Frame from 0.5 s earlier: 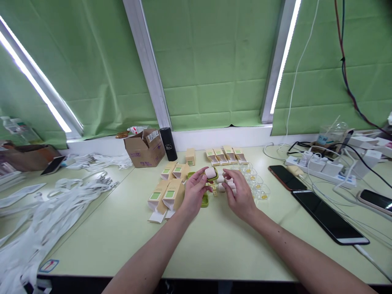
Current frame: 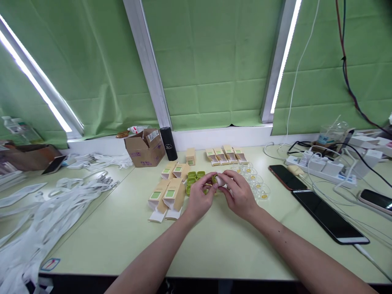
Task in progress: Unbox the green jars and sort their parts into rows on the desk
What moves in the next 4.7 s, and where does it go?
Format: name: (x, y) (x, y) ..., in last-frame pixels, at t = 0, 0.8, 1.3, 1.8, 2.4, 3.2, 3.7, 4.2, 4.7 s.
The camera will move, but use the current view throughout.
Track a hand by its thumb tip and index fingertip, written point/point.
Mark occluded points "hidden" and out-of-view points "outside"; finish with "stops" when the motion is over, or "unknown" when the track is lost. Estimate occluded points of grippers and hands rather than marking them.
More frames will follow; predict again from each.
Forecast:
green hinged jar shell: (214, 180) (214, 181) (213, 184) (213, 184) (212, 181) (209, 176) (205, 174) stops
small white inner jar: (220, 180) (221, 182) (220, 183) (219, 183) (223, 181) (232, 171) (227, 175) (225, 181) (227, 189)
left hand: (218, 185)/(218, 174) (216, 185)/(219, 175) (214, 186)/(219, 176) (214, 185)/(219, 177) (222, 187)/(219, 174) (213, 180)/(210, 169) (208, 176)/(203, 166) stops
right hand: (223, 186)/(218, 174) (223, 188)/(217, 177) (222, 187)/(215, 177) (222, 188)/(216, 178) (224, 184)/(221, 178) (236, 170)/(229, 170) (225, 179)/(225, 169) (222, 185)/(224, 173) (230, 191)/(224, 186)

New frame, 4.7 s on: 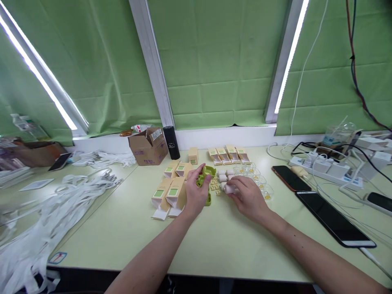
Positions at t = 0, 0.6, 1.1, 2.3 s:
left hand: (209, 174)/(204, 164) (210, 175)/(206, 165) (211, 175)/(206, 165) (216, 179)/(214, 184)
right hand: (232, 191)/(227, 185) (230, 195)/(226, 193) (231, 198)/(226, 190) (217, 186)/(221, 172)

